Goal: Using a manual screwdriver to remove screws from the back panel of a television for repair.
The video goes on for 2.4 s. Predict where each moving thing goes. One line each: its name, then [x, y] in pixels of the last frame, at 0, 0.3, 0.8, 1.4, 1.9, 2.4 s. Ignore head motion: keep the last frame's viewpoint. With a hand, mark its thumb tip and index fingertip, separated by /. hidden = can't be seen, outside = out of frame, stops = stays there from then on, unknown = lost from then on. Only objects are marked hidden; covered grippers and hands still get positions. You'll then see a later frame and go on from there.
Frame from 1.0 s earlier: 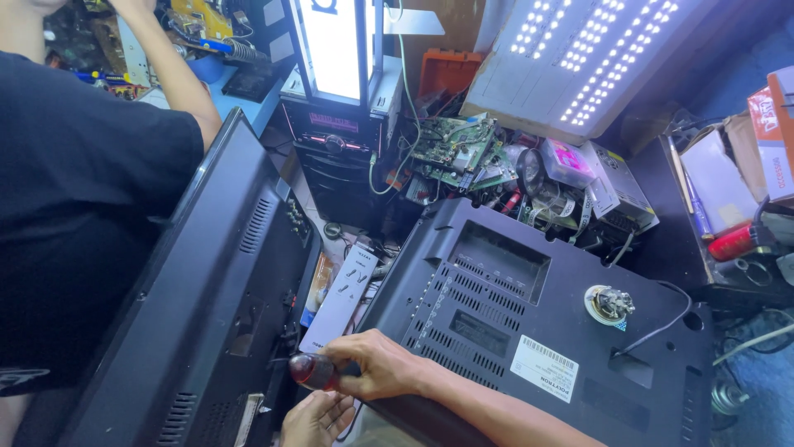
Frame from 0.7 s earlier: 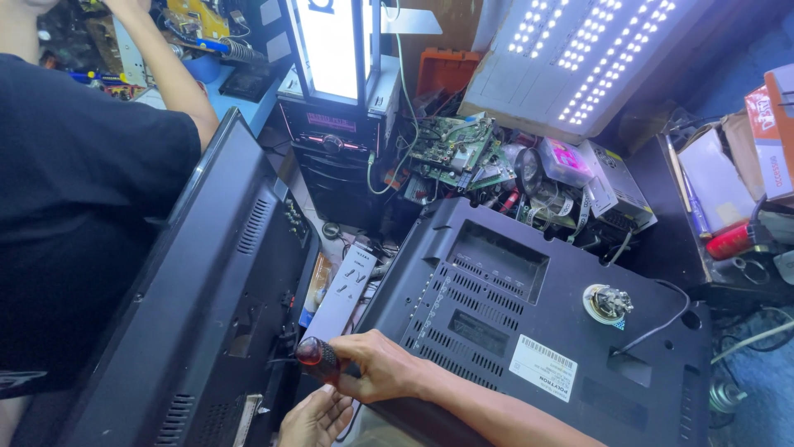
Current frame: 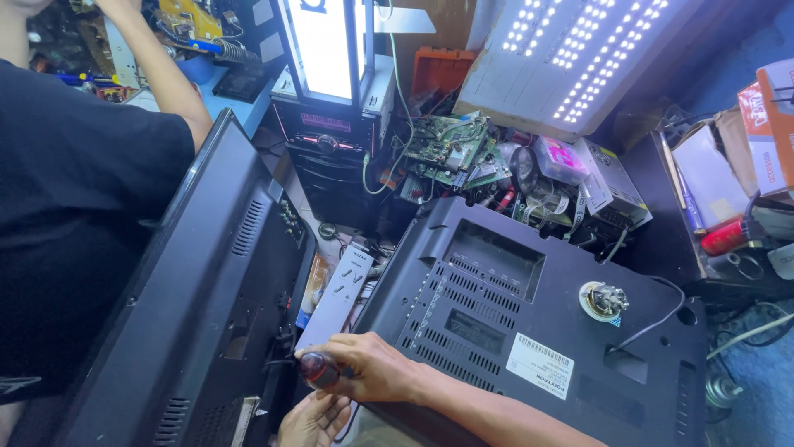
red and black screwdriver: [321, 370] [315, 363] [420, 324] [718, 253] [724, 265] [668, 255]
left hand: [332, 393]/[333, 387] [328, 389]/[328, 385] [391, 359]/[404, 352] [590, 282]/[597, 281] [601, 288]/[611, 276] [613, 301]/[635, 262]
right hand: [317, 387]/[300, 359] [316, 379]/[326, 369] [418, 348]/[416, 338] [647, 259]/[682, 242] [649, 266]/[684, 253] [613, 279]/[638, 257]

